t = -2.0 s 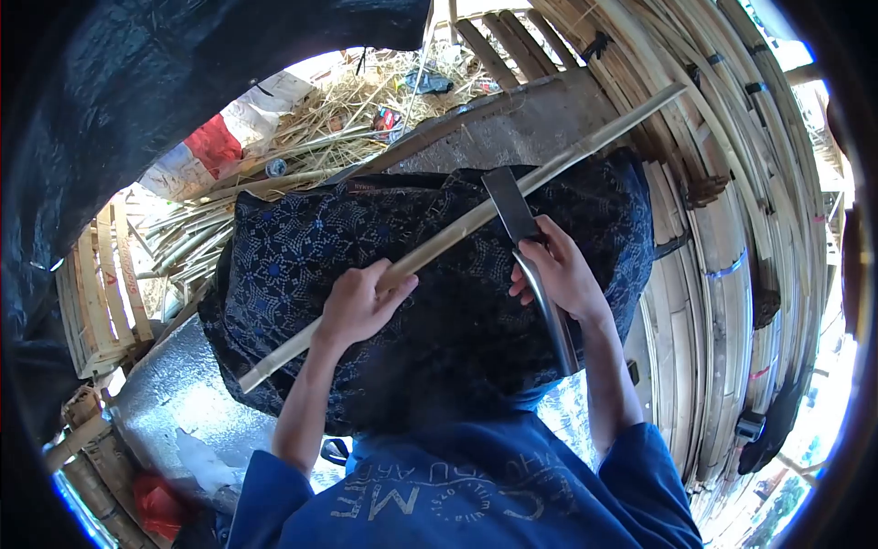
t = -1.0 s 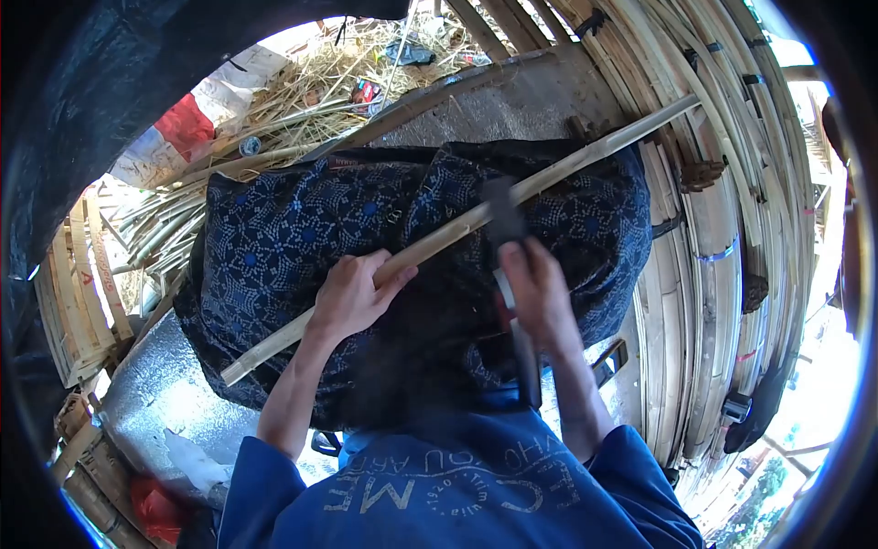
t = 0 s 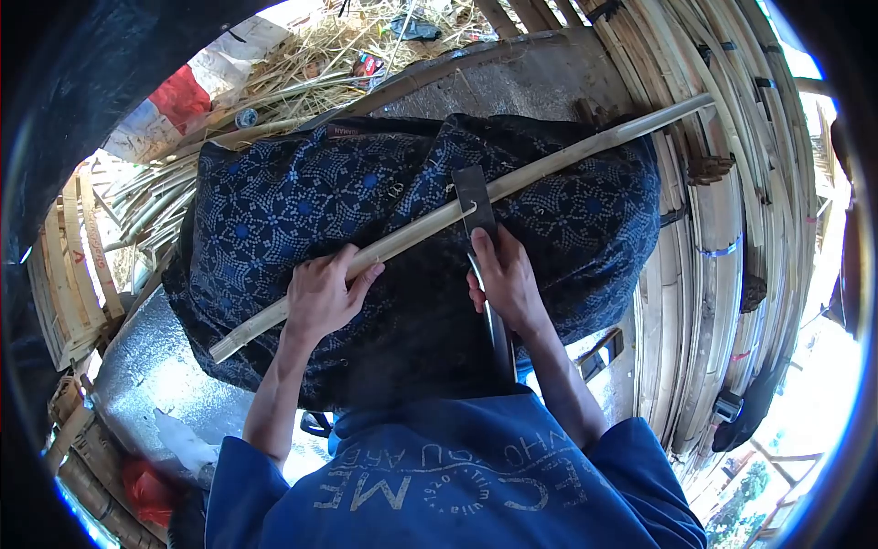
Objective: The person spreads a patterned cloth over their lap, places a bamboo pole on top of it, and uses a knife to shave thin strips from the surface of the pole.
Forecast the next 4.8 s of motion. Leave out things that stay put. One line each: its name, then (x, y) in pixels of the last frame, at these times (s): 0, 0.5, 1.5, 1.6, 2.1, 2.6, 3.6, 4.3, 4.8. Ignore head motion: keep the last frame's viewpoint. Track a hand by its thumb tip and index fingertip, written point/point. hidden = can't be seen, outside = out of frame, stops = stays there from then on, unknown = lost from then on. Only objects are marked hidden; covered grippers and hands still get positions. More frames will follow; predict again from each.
long bamboo strip: (450, 214) (450, 213) (446, 215) (447, 211) (439, 216) (442, 215) (441, 215) (429, 206) (446, 186)
broad-bladed knife: (486, 255) (483, 258) (474, 269) (518, 259) (490, 247) (417, 288) (536, 260) (498, 259) (528, 246)
left hand: (379, 266)/(353, 266) (376, 269)/(353, 265) (340, 285)/(325, 270) (340, 283)/(326, 268) (338, 284)/(324, 270) (341, 282)/(326, 267) (322, 292)/(308, 258) (315, 306)/(284, 303) (357, 283)/(328, 275)
right hand: (479, 224)/(475, 248) (479, 233)/(471, 252) (465, 248)/(459, 255) (518, 228)/(504, 244) (478, 224)/(486, 242) (409, 284)/(417, 285) (534, 240)/(528, 247) (505, 241)/(490, 258) (534, 224)/(518, 237)

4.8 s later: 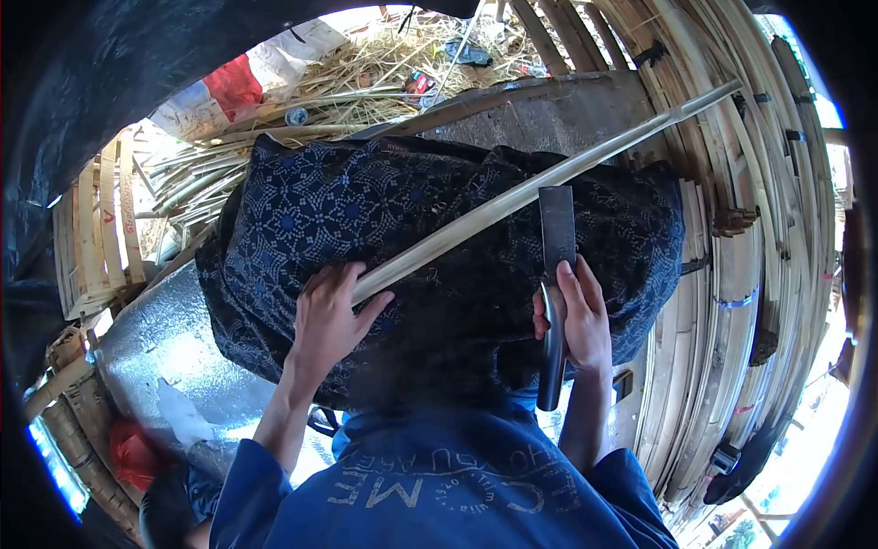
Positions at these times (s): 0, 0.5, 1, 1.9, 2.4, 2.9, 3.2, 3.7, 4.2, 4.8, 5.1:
long bamboo strip: (488, 213) (565, 202) (553, 173) (512, 201) (521, 204) (534, 202) (533, 203) (541, 206) (538, 212) stops
broad-bladed knife: (557, 279) (569, 288) (555, 297) (538, 236) (529, 248) (589, 232) (556, 249) (510, 271) (536, 262) (548, 263) (555, 268)
left hand: (393, 291)/(367, 279) (352, 308)/(330, 302) (320, 321)/(295, 311) (412, 269)/(390, 262) (408, 273)/(387, 266) (411, 275)/(390, 266) (412, 277)/(389, 268) (423, 274)/(401, 264) (420, 284)/(397, 274) stops
right hand: (565, 258)/(549, 268) (571, 280)/(552, 280) (550, 301)/(528, 299) (533, 207)/(537, 226) (523, 228)/(531, 241) (569, 208)/(572, 226) (555, 224)/(551, 241) (519, 257)/(515, 265) (528, 238)/(530, 257) (547, 237)/(544, 255) (555, 239)/(550, 264)

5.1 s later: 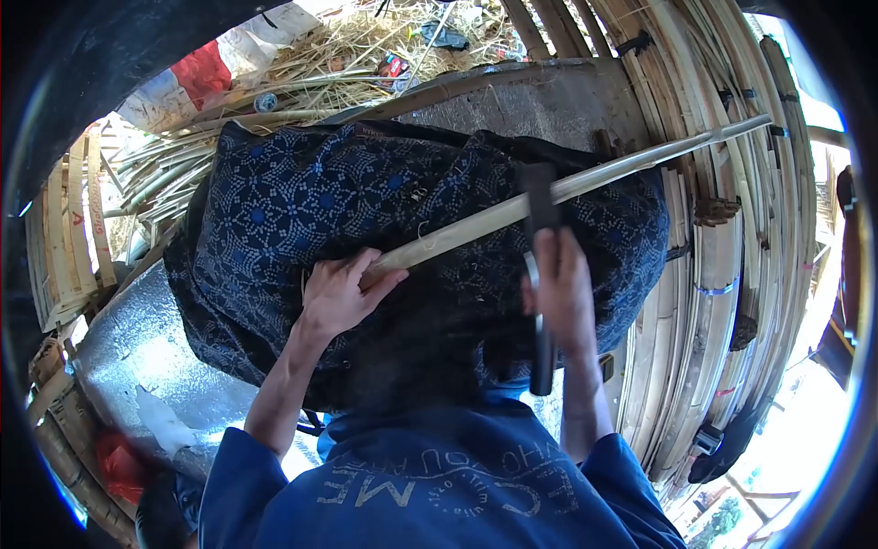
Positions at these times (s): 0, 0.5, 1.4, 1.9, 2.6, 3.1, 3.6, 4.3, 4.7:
long bamboo strip: (524, 206) (538, 205) (533, 208) (533, 211) (532, 212) (538, 210) (540, 211) (566, 198) (559, 200)
broad-bladed knife: (542, 258) (511, 276) (551, 265) (476, 288) (496, 285) (503, 278) (486, 286) (550, 230) (544, 232)
left hand: (402, 275)/(378, 261) (399, 276)/(377, 266) (401, 276)/(377, 268) (401, 275)/(376, 265) (399, 286)/(376, 274) (403, 283)/(379, 270) (402, 288)/(377, 270) (408, 273)/(405, 266) (371, 295)/(366, 291)
right hand: (542, 229)/(537, 254) (507, 252)/(513, 261) (542, 243)/(541, 257) (473, 281)/(484, 279) (493, 273)/(497, 278) (495, 267)/(502, 269) (483, 266)/(479, 274) (539, 209)/(537, 220) (528, 208)/(531, 220)

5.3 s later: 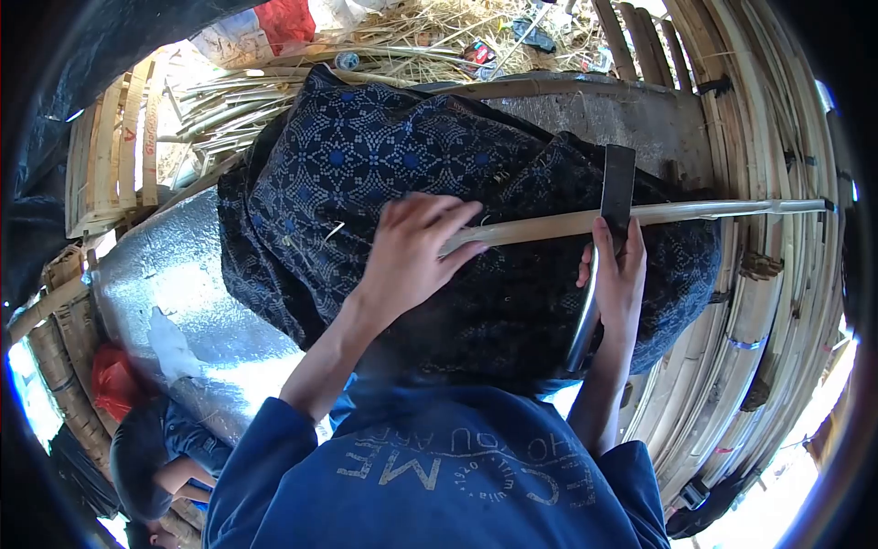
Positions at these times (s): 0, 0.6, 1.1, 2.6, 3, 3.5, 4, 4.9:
long bamboo strip: (624, 217) (621, 215) (623, 217) (610, 219) (600, 218) (593, 215) stops
broad-bladed knife: (608, 244) (610, 245) (610, 244) (607, 249) (563, 268) (545, 269) (507, 273) (551, 268)
left hand: (469, 230)/(464, 203) (388, 48)/(363, 15) (387, 179)/(379, 169) (301, 141)/(297, 119) (420, 264)/(417, 233) (419, 265)/(410, 244) (423, 263)/(414, 246) (423, 263)/(418, 247)
right hand: (599, 216)/(596, 224) (598, 216)/(596, 224) (598, 217)/(598, 226) (599, 219)/(596, 226) (562, 240)/(555, 260) (543, 244)/(541, 264) (527, 260)/(523, 262) (560, 246)/(560, 261)

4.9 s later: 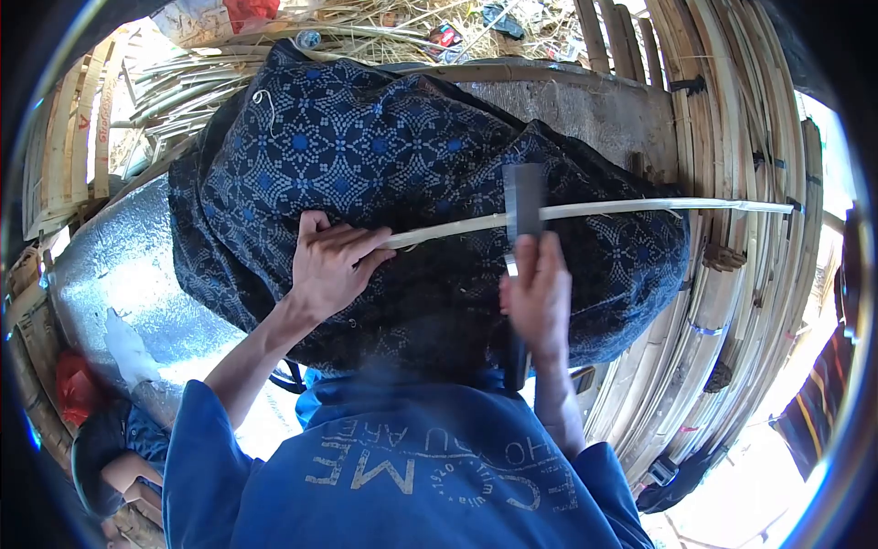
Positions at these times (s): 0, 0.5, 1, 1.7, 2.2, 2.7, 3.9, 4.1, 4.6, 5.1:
broad-bladed knife: (523, 258) (597, 258) (473, 267) (475, 264) (550, 256) (444, 269) (561, 250) (415, 275) (508, 251) (449, 260)
left hand: (388, 253)/(383, 236) (391, 253)/(382, 243) (387, 245)/(380, 242) (390, 249)/(378, 243) (390, 262)/(376, 251) (392, 258)/(378, 248) (380, 258)/(373, 251) stops
right hand: (532, 237)/(531, 251) (590, 233)/(577, 250) (491, 255)/(497, 256) (489, 251)/(496, 249) (525, 241)/(527, 249) (465, 254)/(471, 253) (555, 227)/(543, 239) (431, 273)/(440, 270) (495, 240)/(496, 248) (456, 254)/(462, 253)

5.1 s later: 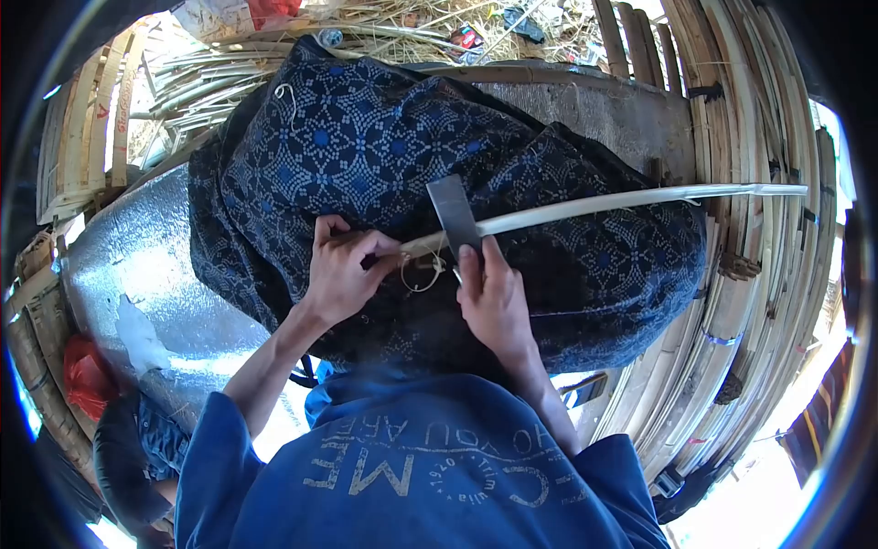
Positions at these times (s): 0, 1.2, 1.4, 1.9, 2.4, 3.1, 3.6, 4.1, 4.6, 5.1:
long bamboo strip: (587, 205) (611, 205) (611, 204) (606, 205) (620, 206) (580, 194) (583, 195) (573, 198) stops
broad-bladed knife: (468, 258) (563, 253) (563, 251) (562, 254) (586, 259) (621, 246) (504, 259) (596, 251) (486, 264) (544, 251)
left hand: (401, 257)/(392, 250) (411, 58)/(389, 23) (446, 226)/(436, 182) (417, 253)/(419, 243) (439, 252)/(448, 220) (393, 238)/(375, 213) (402, 237)/(381, 213) (397, 241)/(375, 219) stops
right hand: (475, 251)/(481, 251) (566, 226)/(552, 244) (568, 226)/(555, 244) (566, 228)/(553, 246) (600, 233)/(578, 248) (631, 217)/(615, 236) (499, 250)/(504, 254) (592, 227)/(584, 245) (484, 254)/(490, 259) (544, 233)/(544, 246)

